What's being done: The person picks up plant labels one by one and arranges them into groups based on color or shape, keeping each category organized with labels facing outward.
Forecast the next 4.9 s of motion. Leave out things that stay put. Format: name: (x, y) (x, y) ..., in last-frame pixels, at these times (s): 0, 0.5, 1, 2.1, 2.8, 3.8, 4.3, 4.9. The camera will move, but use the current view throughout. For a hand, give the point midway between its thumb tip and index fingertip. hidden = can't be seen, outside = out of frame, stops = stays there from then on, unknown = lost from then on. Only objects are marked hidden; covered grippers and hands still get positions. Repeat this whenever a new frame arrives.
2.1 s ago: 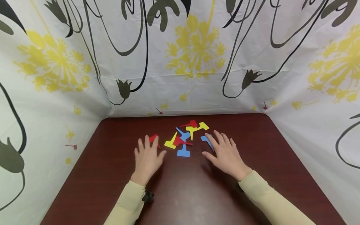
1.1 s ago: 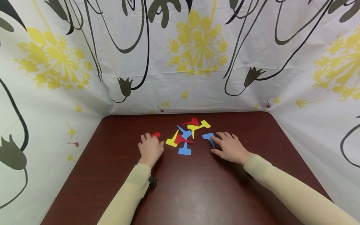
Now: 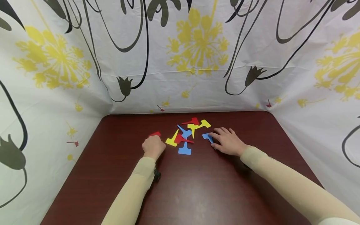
red plant label: (156, 134) (157, 135) (151, 139) (123, 159) stops
left hand: (163, 147) (160, 145) (150, 147) (121, 170) (119, 173) (119, 161) stops
right hand: (213, 140) (212, 138) (212, 137) (213, 140) (211, 140) (203, 140) (195, 143) (195, 141)

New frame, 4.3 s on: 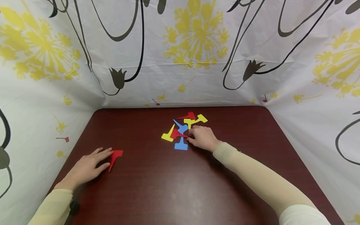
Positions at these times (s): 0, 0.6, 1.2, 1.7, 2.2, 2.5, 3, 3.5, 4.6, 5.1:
red plant label: (177, 134) (178, 134) (168, 136) (157, 143) (143, 148) (140, 147) (140, 148) (135, 151) (127, 153) (129, 154)
right hand: (192, 138) (192, 137) (183, 137) (169, 145) (155, 156) (147, 155) (147, 151) (139, 159) (130, 162) (133, 151)

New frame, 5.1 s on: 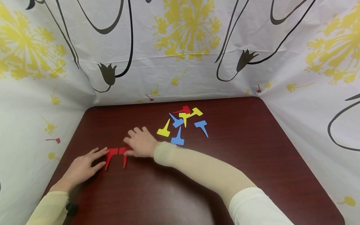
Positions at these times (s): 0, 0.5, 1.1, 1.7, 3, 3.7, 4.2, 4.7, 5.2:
red plant label: (185, 110) (185, 110) (185, 110) hidden hidden (157, 116) (145, 132) (138, 147) (138, 159)
right hand: (128, 148) (146, 129) (168, 116) (177, 113) (178, 115) (162, 124) (150, 143) (145, 159) (139, 159)

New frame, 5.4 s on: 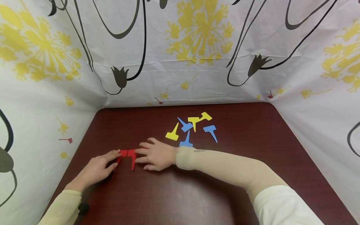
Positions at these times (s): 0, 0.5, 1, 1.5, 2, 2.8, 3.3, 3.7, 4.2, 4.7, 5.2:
red plant label: (147, 160) (147, 156) (146, 152) (146, 153) (146, 154) stops
yellow plant label: (173, 134) (173, 134) (173, 134) (173, 134) (173, 134) (173, 134) (172, 134) (171, 133) (170, 132) (169, 135) (167, 143)
left hand: (123, 159) (123, 159) (123, 158) (123, 158) (122, 157) (136, 160) stops
right hand: (143, 165) (141, 166) (153, 155) (154, 157) (154, 157) (177, 131) (180, 130) (180, 130) (181, 130) (178, 139) (176, 149)

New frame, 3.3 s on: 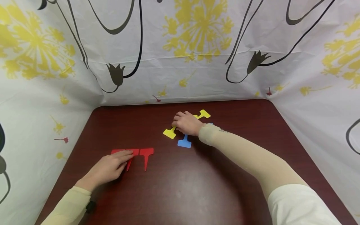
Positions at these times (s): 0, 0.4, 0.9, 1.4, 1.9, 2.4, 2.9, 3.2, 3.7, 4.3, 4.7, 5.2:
yellow plant label: (170, 133) (170, 132) (169, 131) (166, 134) (165, 143) (164, 147) (160, 153) stops
right hand: (178, 128) (178, 128) (179, 128) (176, 138) (174, 148) (169, 157) (166, 161) (168, 160) (156, 163) (160, 156) (165, 156) (165, 156)

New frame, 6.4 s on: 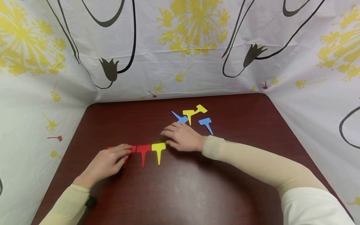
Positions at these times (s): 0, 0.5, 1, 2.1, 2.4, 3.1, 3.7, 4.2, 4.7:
yellow plant label: (201, 109) (199, 110) (197, 111) (198, 114) (189, 118) (174, 139) (171, 148) stops
left hand: (133, 155) (145, 156) stops
right hand: (167, 138) (190, 118) (200, 110) (204, 112) (196, 114) (179, 132) (177, 144) stops

